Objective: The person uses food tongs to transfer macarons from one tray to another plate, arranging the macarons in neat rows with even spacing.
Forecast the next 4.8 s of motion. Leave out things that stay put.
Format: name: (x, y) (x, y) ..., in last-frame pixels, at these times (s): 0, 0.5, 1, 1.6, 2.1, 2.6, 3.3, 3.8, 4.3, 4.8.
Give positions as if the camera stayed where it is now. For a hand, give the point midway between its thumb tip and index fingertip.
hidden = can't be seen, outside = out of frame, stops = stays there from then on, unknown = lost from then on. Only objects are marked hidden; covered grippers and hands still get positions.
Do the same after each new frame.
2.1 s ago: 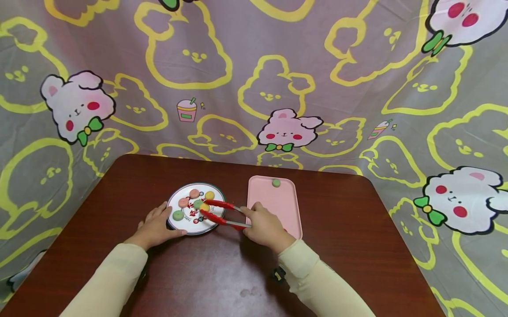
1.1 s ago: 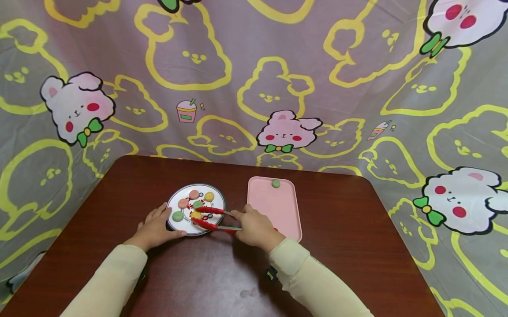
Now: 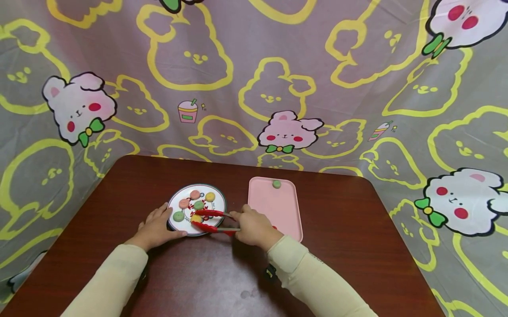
red-tipped metal food tongs: (225, 222) (224, 221) (224, 220) (225, 220) (226, 219) (227, 218) (229, 218) (231, 218) (237, 220) (245, 221)
right hand: (233, 224) (232, 223) (232, 222) (231, 223) (233, 223) (235, 222) (238, 221) (241, 220) (248, 222) (255, 225)

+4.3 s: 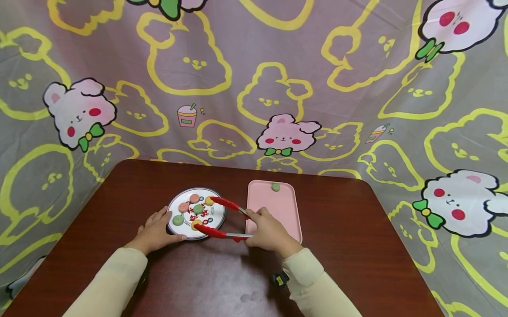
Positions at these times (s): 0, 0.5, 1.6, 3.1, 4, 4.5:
red-tipped metal food tongs: (236, 223) (245, 224) (262, 222) (279, 211) (288, 206) (290, 204)
right hand: (247, 225) (254, 227) (272, 226) (287, 214) (294, 209) (297, 207)

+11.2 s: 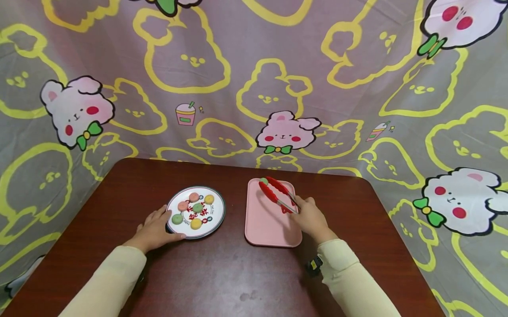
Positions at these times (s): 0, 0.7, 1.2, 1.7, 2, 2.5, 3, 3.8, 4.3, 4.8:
red-tipped metal food tongs: (286, 201) (280, 202) (274, 204) (268, 208) (265, 209) (261, 211) (256, 213) (250, 214) (244, 217) (242, 219)
green macaron: (264, 181) (256, 182) (249, 186) (242, 190) (239, 192) (233, 195) (228, 197) (221, 201) (216, 206) (214, 210)
right hand: (292, 205) (285, 208) (279, 211) (274, 213) (271, 215) (266, 217) (263, 218) (256, 219) (252, 221) (249, 224)

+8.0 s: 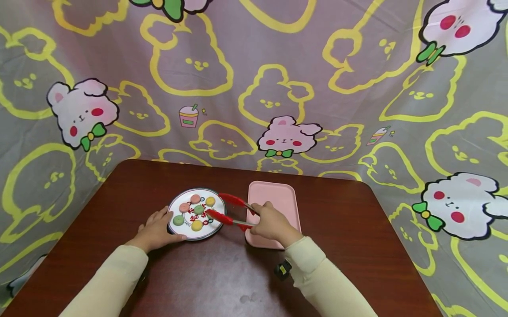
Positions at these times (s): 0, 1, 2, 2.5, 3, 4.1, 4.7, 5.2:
red-tipped metal food tongs: (244, 216) (250, 212) (269, 207) (284, 206) (298, 206) (323, 209) (330, 212) (336, 215)
right hand: (250, 222) (257, 218) (272, 215) (287, 214) (301, 215) (327, 218) (334, 222) (338, 226)

